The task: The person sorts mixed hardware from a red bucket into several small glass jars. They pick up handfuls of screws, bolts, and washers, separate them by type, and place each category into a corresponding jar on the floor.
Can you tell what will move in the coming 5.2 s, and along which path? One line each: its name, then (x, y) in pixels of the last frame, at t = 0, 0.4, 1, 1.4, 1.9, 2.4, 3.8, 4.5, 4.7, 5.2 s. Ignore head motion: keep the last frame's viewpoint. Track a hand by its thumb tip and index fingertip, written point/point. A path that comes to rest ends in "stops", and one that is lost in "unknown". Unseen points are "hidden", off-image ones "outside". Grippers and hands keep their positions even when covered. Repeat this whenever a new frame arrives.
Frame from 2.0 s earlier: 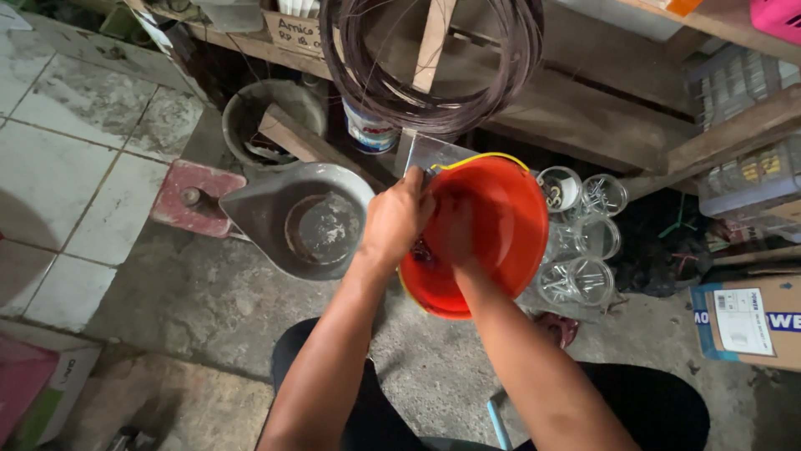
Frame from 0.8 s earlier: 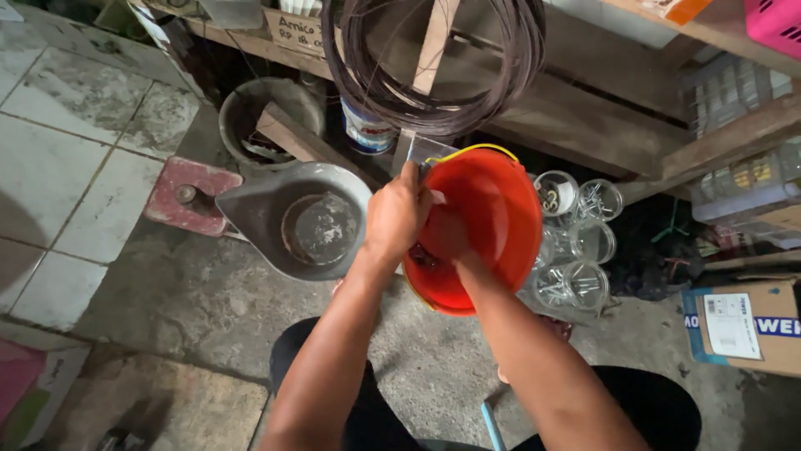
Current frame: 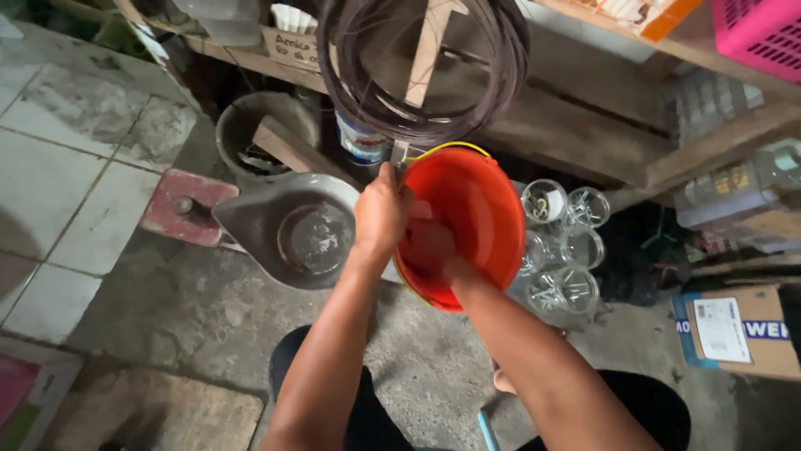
red bucket with yellow handle: (459, 228) (451, 220) (437, 222) stops
handful of mixed screws and washers: hidden hidden (462, 215) (465, 215) (455, 228) (468, 231) (475, 233) (477, 234) (473, 236) (462, 242)
left hand: (403, 190)/(395, 182) (389, 190)/(378, 183) (378, 197)/(342, 159) (407, 216)/(442, 209) (440, 210)/(463, 200) (453, 211)/(472, 200) (462, 215)/(477, 202) (465, 216)/(481, 203) (462, 218)/(482, 205) (447, 222)/(467, 207)
right hand: (395, 243)/(408, 241) (394, 230)/(402, 234) (456, 183)/(453, 203) (486, 169)/(467, 193) (474, 203)/(454, 204) (512, 202)/(495, 178) (544, 227)/(523, 252) (539, 215)/(539, 192) (519, 221)/(504, 189) (492, 234)/(485, 215)

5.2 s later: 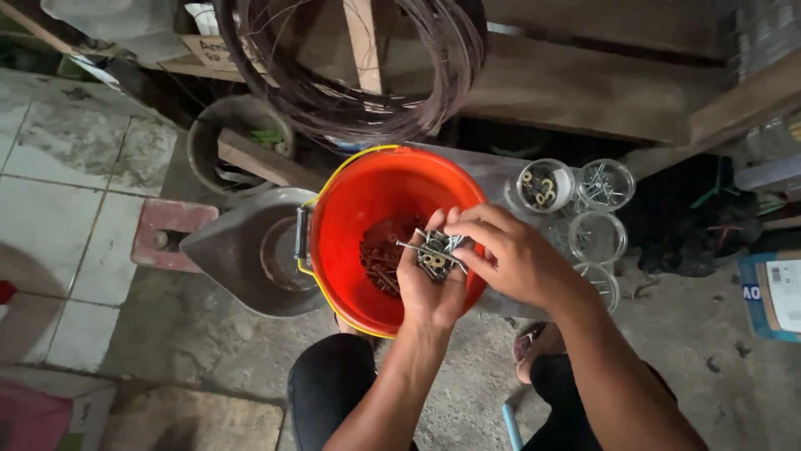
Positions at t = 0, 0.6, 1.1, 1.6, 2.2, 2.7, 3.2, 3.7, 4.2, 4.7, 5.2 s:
few long silver screws: hidden (458, 239) (485, 232) (597, 256) (611, 279) (610, 250) (592, 235) (596, 244) (598, 243) hidden hidden
left hand: (418, 233)/(440, 212) (414, 234)/(437, 214) (411, 231)/(432, 214) (404, 227)/(422, 211) (413, 225)/(432, 208) (419, 224)/(438, 207) (421, 223)/(439, 208) (420, 224)/(439, 209) (423, 224)/(442, 210) (429, 224)/(450, 208) (427, 231)/(451, 216)
right hand: (458, 254)/(447, 233) (471, 239)/(467, 229) (504, 228)/(507, 217) (617, 257)/(617, 245) (624, 281)/(626, 273) (627, 256)/(628, 247) (609, 236)/(602, 231) (609, 238)/(600, 231) (610, 239)/(601, 231) (605, 223)/(599, 208) (487, 245)/(465, 222)

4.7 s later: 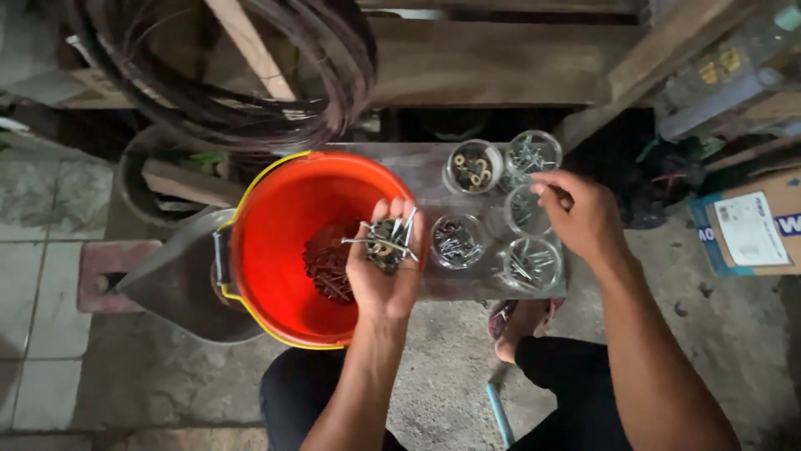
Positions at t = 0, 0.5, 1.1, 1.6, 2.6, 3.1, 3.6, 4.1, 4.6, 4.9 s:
handful of mixed screws and washers: (387, 243) (389, 246) (377, 256) (373, 257) (370, 257) (361, 253) (360, 254) stops
few silver screws: hidden hidden hidden hidden (381, 255) (382, 244) (379, 243) (385, 237) (383, 244) (373, 251)
left hand: (364, 223)/(383, 203) (367, 229)/(388, 211) (356, 234)/(377, 217) (352, 236)/(373, 217) (351, 234)/(370, 219) (341, 233)/(359, 216) (340, 234)/(358, 216) (335, 235)/(354, 216) stops
right hand: (540, 193)/(532, 179) (413, 236)/(385, 217) (394, 245)/(395, 243) (391, 254)/(390, 252) (389, 253)/(386, 253) (403, 244)/(399, 244) (396, 248)/(394, 244) (405, 237)/(397, 236) (395, 245)/(389, 249) (390, 245)/(384, 253)

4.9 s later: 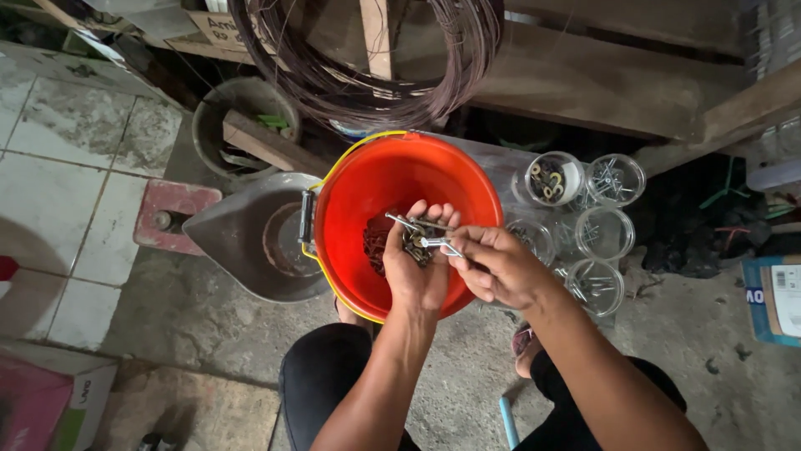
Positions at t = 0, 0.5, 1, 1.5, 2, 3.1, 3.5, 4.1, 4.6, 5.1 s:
handful of mixed screws and washers: (418, 242) (421, 245) (470, 253) (527, 272) (527, 261) (521, 259) (516, 258) (508, 253) (522, 261) (543, 285)
few silver screws: (441, 244) (621, 215) (604, 233) hidden hidden hidden hidden hidden hidden hidden
single long nail: hidden hidden hidden hidden hidden (629, 259) (635, 247) (611, 261) hidden hidden
left hand: (401, 219)/(423, 205) (406, 222)/(423, 213) (455, 226)/(480, 218) (518, 239)/(545, 237) (517, 231)/(541, 225) (508, 229)/(535, 223) (502, 228)/(529, 222) (496, 223)/(520, 215) (508, 231)/(535, 223) (538, 253)/(561, 257)
right hand: (458, 243)/(452, 249) (641, 212)/(629, 222) (620, 233)/(611, 235) (622, 225)/(616, 218) (566, 266)/(569, 252) (651, 261)/(645, 252) (655, 250)/(647, 243) (631, 258)/(628, 243) (612, 274)/(600, 269) (558, 253)/(556, 237)

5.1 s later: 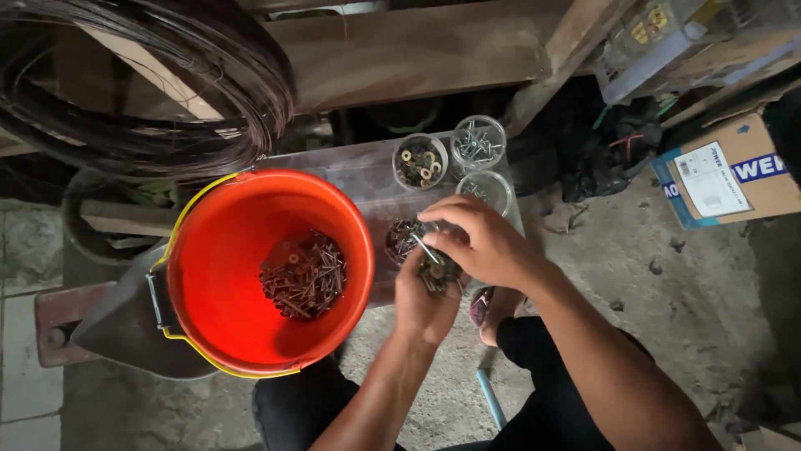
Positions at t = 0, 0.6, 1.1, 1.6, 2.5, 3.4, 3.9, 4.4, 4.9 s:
handful of mixed screws and washers: (436, 268) (445, 269) (424, 256) (415, 251) stops
left hand: (422, 239)/(443, 235) (433, 240)/(457, 235) (406, 232)/(431, 221) (395, 230)/(414, 217) (390, 228)/(413, 214) (395, 224)/(420, 203) (396, 227)/(420, 206) (391, 227)/(413, 208) (391, 228)/(411, 210)
right hand: (425, 238)/(422, 221) (450, 207)/(447, 206) (483, 185)/(485, 176) (449, 265)/(445, 250) (477, 195)/(479, 185) (430, 260)/(423, 240) (430, 261)/(423, 243) (431, 249)/(428, 231) (436, 247)/(431, 229)

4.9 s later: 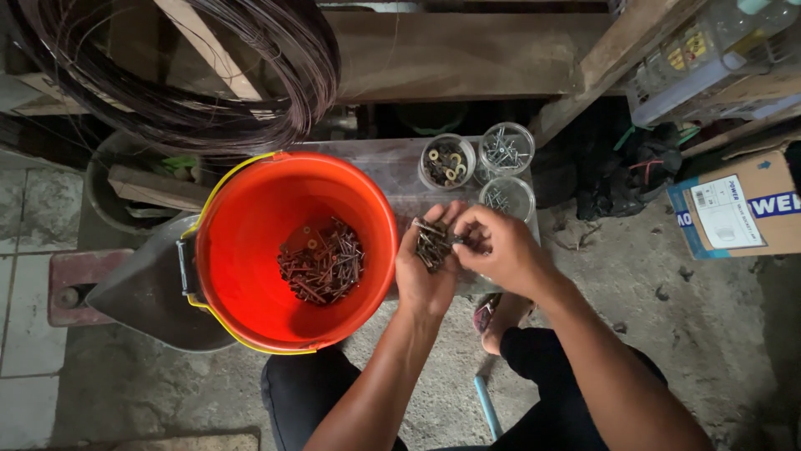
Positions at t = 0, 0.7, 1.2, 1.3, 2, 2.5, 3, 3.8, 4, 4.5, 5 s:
left hand: (415, 223)/(437, 207) (415, 232)/(439, 218) (424, 235)/(449, 222) (423, 235)/(448, 222) (422, 229)/(444, 213) (425, 221)/(445, 215) (419, 225)/(445, 206) stops
right hand: (459, 246)/(456, 228) (464, 169)/(471, 145) (462, 186)/(458, 196) (460, 193)/(461, 199) (452, 252)/(451, 233) (444, 243)/(433, 225) (518, 248)/(500, 221) (451, 240)/(446, 227) (451, 240)/(452, 236) (434, 257)/(438, 233) (476, 220)/(461, 221)

